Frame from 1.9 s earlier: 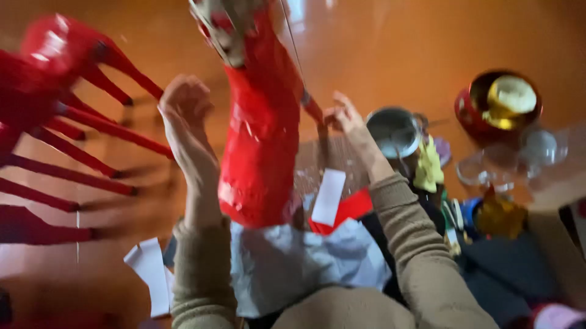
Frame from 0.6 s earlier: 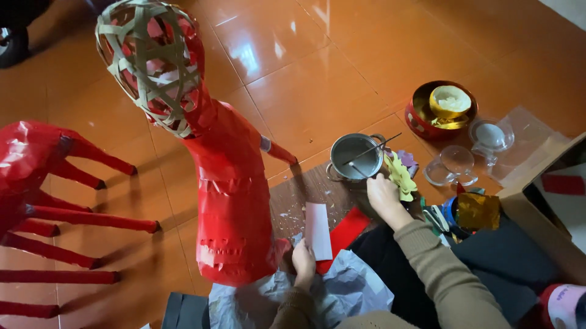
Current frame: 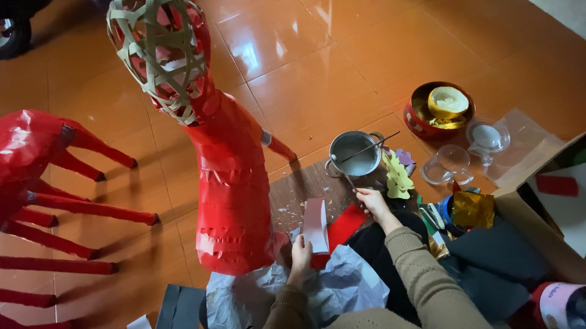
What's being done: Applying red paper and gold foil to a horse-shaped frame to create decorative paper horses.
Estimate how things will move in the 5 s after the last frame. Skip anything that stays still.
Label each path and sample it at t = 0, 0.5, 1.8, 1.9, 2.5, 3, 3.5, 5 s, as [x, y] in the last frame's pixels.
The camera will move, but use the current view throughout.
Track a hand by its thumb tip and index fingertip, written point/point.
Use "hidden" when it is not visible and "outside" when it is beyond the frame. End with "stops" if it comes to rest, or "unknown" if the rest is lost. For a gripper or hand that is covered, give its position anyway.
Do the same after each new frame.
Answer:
thin glue applicator stick: [345, 174] [327, 212] [293, 219] [297, 219] [314, 247] [310, 229] [303, 213] [353, 173]
red paper strip with white back: [315, 225] [304, 227] [303, 228] [304, 229] [299, 226] [302, 228] [302, 228] [306, 232]
right hand: [357, 194]/[353, 189] [342, 222]/[337, 214] [324, 233]/[313, 225] [329, 235]/[321, 227] [355, 268]/[344, 261] [348, 255]/[337, 240] [332, 237]/[323, 224] [311, 234]/[314, 235]

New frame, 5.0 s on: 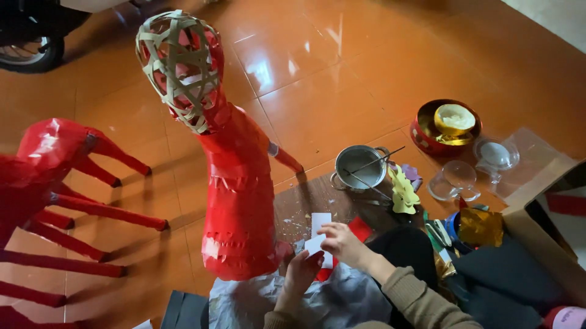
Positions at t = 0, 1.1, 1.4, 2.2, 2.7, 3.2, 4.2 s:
red paper strip with white back: [316, 244] [202, 141] [208, 125] [212, 131] [212, 129] [202, 128] hidden
red paper strip with white back: [321, 226] [321, 226] [321, 226] [321, 226] [321, 226] [321, 226] [318, 239]
left hand: [309, 251]/[317, 244] [161, 136]/[171, 135] [167, 109]/[176, 108] [175, 108]/[183, 100] [195, 112]/[204, 105] [155, 113]/[168, 90] [315, 246]/[308, 240]
right hand: [321, 247]/[323, 248] [231, 112]/[229, 111] [228, 92]/[224, 96] [207, 84]/[199, 78] [212, 97]/[202, 87] [217, 122]/[220, 82] [328, 257]/[322, 256]

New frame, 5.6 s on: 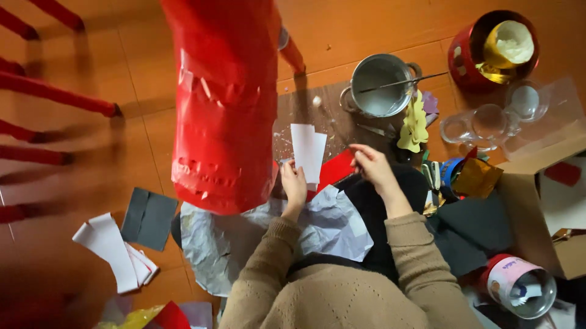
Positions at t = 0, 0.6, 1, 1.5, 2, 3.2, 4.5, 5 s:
thin glue applicator stick: [333, 125] [307, 151] [312, 189] [329, 189] [300, 149] [318, 153] hidden hidden
red paper strip with white back: [304, 152] [298, 152] [297, 151] [298, 153] [299, 160] [302, 160] [181, 127] outside
left hand: [300, 167]/[294, 160] [298, 166]/[297, 167] [297, 165]/[299, 165] [293, 168]/[297, 168] [299, 173]/[300, 173] [295, 187]/[300, 175] [142, 86]/[141, 79] outside
right hand: [356, 153]/[351, 146] [335, 180]/[327, 163] [342, 212]/[333, 206] [357, 215]/[345, 203] [318, 173]/[309, 163] [336, 180]/[326, 167] [294, 41]/[291, 40] outside

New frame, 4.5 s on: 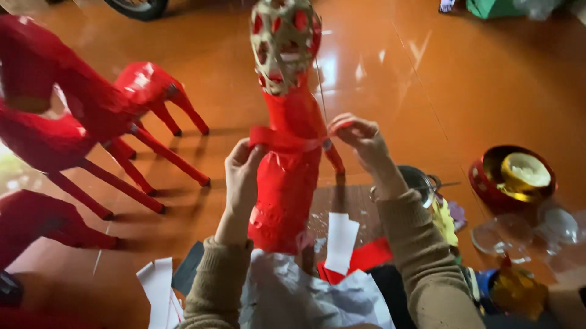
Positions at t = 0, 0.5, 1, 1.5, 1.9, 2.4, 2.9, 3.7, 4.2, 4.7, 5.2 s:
red paper strip with white back: [288, 142] [286, 90] [284, 96] [279, 94] [279, 89] [282, 89] [282, 89] [274, 91] [272, 84] [270, 92] [267, 100]
left hand: [264, 143]/[264, 140] [252, 74]/[260, 76] [256, 73]/[261, 74] [271, 72]/[261, 66] [250, 75]/[258, 66] [253, 75]/[275, 66] [246, 77]/[279, 77] [254, 72]/[282, 69] [250, 70]/[287, 71] [350, 253]/[351, 244] [344, 262]/[331, 251]
right hand: [335, 132]/[334, 133] [315, 74]/[313, 71] [312, 73]/[312, 73] [311, 79]/[307, 73] [327, 71]/[331, 61] [327, 63]/[343, 43] [333, 51]/[338, 39] [299, 91]/[318, 62] [310, 82]/[321, 58] [345, 243]/[343, 240] [422, 213]/[421, 216]

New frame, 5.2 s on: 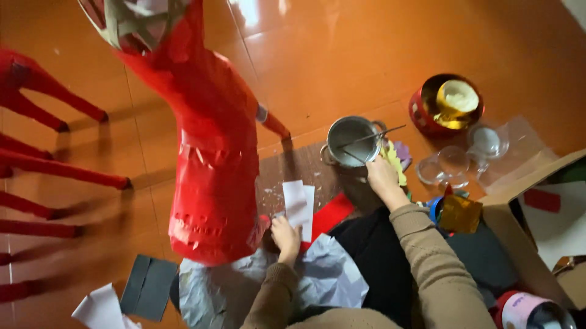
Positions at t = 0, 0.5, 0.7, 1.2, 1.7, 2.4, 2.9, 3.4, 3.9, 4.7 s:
thin glue applicator stick: [354, 156] [342, 163] [335, 157] [293, 202] [296, 224] [285, 208] [279, 204] [291, 199] [299, 241] [367, 168]
red paper strip with white back: [295, 203] [294, 207] [286, 208] [287, 210] [291, 213] [292, 215] [285, 211] [282, 213] [279, 209] [301, 209]
left hand: [299, 227]/[284, 220] [291, 223]/[289, 218] [290, 227]/[289, 220] [288, 227]/[287, 217] [289, 224]/[290, 221] [288, 227]/[289, 223] [284, 223]/[283, 225] [279, 240]/[273, 226] [276, 242]/[282, 230] [289, 218]/[289, 217]
right hand: [366, 163]/[364, 165] [349, 188]/[350, 181] [346, 178]/[343, 178] [319, 214]/[309, 210] [321, 236]/[312, 232] [314, 228]/[303, 217] [305, 221]/[295, 211] [311, 213]/[302, 208] [317, 254]/[317, 255] [313, 215]/[308, 206]

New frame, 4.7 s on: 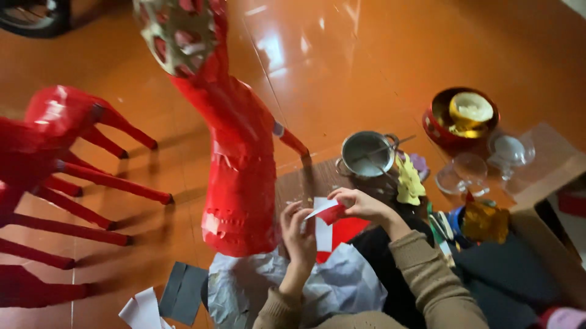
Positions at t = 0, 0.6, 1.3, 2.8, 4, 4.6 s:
red paper strip with white back: [324, 209] [202, 72] [210, 57] [208, 61] hidden hidden
red paper strip with white back: [323, 230] [323, 230] [323, 230] [323, 230] [323, 230] [339, 228]
left hand: [313, 215]/[313, 212] [148, 88]/[162, 89] [171, 61]/[185, 69] [151, 75]/[151, 56] [243, 196]/[247, 190] [320, 251]/[324, 245]
right hand: [336, 216]/[332, 208] [247, 60]/[249, 58] [247, 45]/[243, 63] [254, 41]/[252, 37] [327, 201]/[321, 194] [337, 258]/[334, 240]

